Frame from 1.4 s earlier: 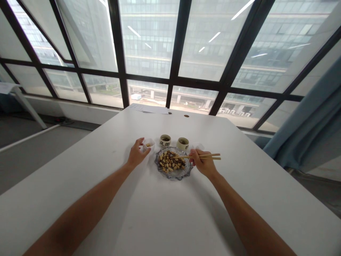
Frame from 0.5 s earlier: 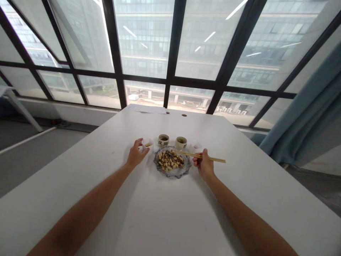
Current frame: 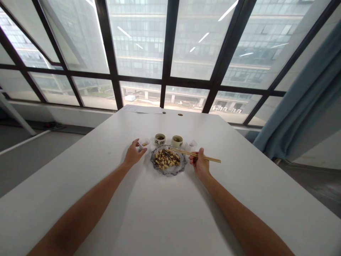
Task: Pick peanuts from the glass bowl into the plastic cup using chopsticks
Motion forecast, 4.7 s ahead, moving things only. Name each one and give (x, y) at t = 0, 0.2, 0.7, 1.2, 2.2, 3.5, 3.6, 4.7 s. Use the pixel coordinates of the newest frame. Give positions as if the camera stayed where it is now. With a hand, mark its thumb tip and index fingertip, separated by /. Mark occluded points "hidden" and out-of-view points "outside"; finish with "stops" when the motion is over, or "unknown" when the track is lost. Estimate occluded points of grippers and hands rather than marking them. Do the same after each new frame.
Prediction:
pair of wooden chopsticks: (196, 155) (196, 155) (195, 158) (197, 155) (192, 144) (195, 152) (197, 155) (185, 160)
left hand: (145, 149)/(139, 139) (145, 149)/(140, 141) (143, 148)/(137, 139) (162, 142)/(158, 133) (164, 141)/(161, 135) (156, 153)/(157, 149) stops
right hand: (202, 147)/(193, 153) (201, 149)/(192, 154) (196, 151)/(189, 156) (200, 148)/(192, 153) (193, 137)/(186, 143) (193, 142)/(189, 153) (193, 143)/(192, 156) (178, 156)/(178, 165)

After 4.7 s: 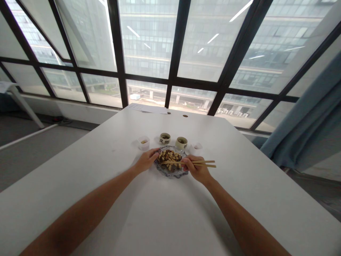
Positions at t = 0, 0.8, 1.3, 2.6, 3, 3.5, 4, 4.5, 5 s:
pair of wooden chopsticks: (190, 163) (186, 165) (192, 157) (228, 150) (224, 150) (208, 150) (219, 151) (204, 156) (202, 158)
left hand: (159, 153)/(161, 149) (159, 153)/(161, 149) (159, 153)/(161, 149) (185, 144)/(182, 134) (184, 148)/(185, 134) (182, 149)/(185, 134) (182, 144)/(182, 134) (162, 148)/(165, 145) (160, 152)/(162, 148)
right hand: (183, 159)/(182, 167) (179, 160)/(178, 166) (193, 148)/(188, 156) (234, 142)/(223, 147) (231, 141)/(220, 147) (206, 144)/(202, 148) (217, 140)/(207, 151) (197, 150)/(196, 159) (192, 154)/(197, 165)

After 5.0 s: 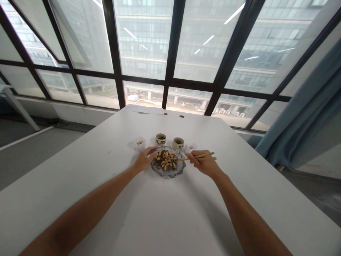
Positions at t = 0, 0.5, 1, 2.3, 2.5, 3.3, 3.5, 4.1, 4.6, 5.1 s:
pair of wooden chopsticks: (196, 158) (194, 159) (195, 158) (201, 150) (202, 150) (206, 154) (204, 154) (210, 150) (193, 157) (191, 160)
left hand: (156, 152)/(158, 148) (156, 153)/(159, 148) (157, 153)/(159, 149) (156, 153)/(159, 149) (157, 153)/(158, 147) (180, 148)/(182, 134) (180, 149)/(181, 135) (176, 144)/(177, 135) (153, 153)/(154, 150) (154, 156)/(155, 152)
right hand: (186, 154)/(191, 164) (185, 154)/(191, 165) (186, 152)/(189, 162) (205, 138)/(200, 149) (209, 138)/(202, 148) (206, 147)/(199, 150) (200, 147)/(195, 151) (212, 141)/(202, 147) (185, 151)/(184, 159) (186, 149)/(185, 162)

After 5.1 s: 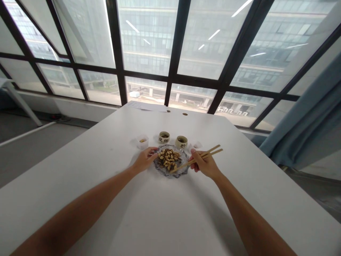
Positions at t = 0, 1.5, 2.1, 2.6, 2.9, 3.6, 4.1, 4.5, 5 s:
pair of wooden chopsticks: (197, 160) (202, 154) (207, 154) (209, 153) (209, 153) (211, 152) (211, 153) (202, 147) (193, 139)
left hand: (158, 154)/(158, 150) (157, 154)/(158, 150) (145, 145)/(138, 133) (144, 146)/(139, 133) (145, 146)/(139, 134) (147, 144)/(139, 135) (167, 140)/(163, 129) (166, 142)/(167, 128) (165, 142)/(167, 129)
right hand: (192, 149)/(190, 161) (201, 144)/(195, 153) (211, 145)/(203, 151) (213, 144)/(204, 151) (214, 145)/(205, 151) (220, 143)/(210, 150) (217, 144)/(207, 149) (204, 140)/(196, 145) (192, 131)/(186, 138)

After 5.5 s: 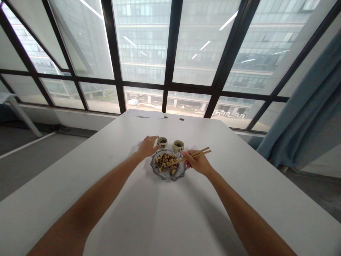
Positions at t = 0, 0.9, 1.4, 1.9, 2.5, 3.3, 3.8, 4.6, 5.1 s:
pair of wooden chopsticks: (192, 156) (191, 160) (190, 160) (201, 154) (206, 156) (209, 153) (191, 147) (197, 154) (196, 156)
left hand: (159, 145)/(160, 138) (148, 153)/(147, 144) (146, 152)/(141, 141) (145, 151)/(138, 139) (143, 151)/(139, 138) (158, 143)/(155, 132) (163, 148)/(164, 134) (144, 149)/(142, 141) (149, 150)/(142, 139)
right hand: (181, 152)/(184, 161) (181, 156)/(185, 165) (181, 154)/(185, 166) (203, 143)/(198, 153) (208, 147)/(204, 154) (214, 146)/(209, 152) (191, 139)/(185, 145) (188, 147)/(188, 157) (184, 152)/(189, 162)

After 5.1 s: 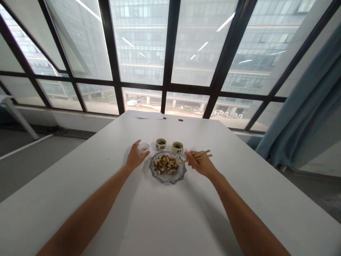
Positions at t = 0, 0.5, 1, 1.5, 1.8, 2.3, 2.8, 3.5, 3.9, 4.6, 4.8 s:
pair of wooden chopsticks: (195, 159) (194, 159) (197, 157) (200, 153) (205, 150) (218, 147) (218, 147) (207, 152) (198, 155) (192, 160) (192, 160)
left hand: (148, 152)/(141, 141) (148, 152)/(141, 142) (147, 152)/(141, 142) (148, 153)/(143, 142) (147, 149)/(139, 139) (190, 155)/(186, 141) (188, 156)/(192, 142) (168, 144)/(169, 138) (152, 150)/(152, 145) stops
right hand: (183, 154)/(189, 164) (184, 153)/(188, 164) (190, 149)/(190, 159) (200, 142)/(195, 152) (206, 139)/(199, 149) (216, 137)/(210, 146) (218, 136)/(211, 146) (200, 143)/(198, 155) (189, 149)/(189, 157) (182, 153)/(189, 165) (182, 153)/(189, 165)

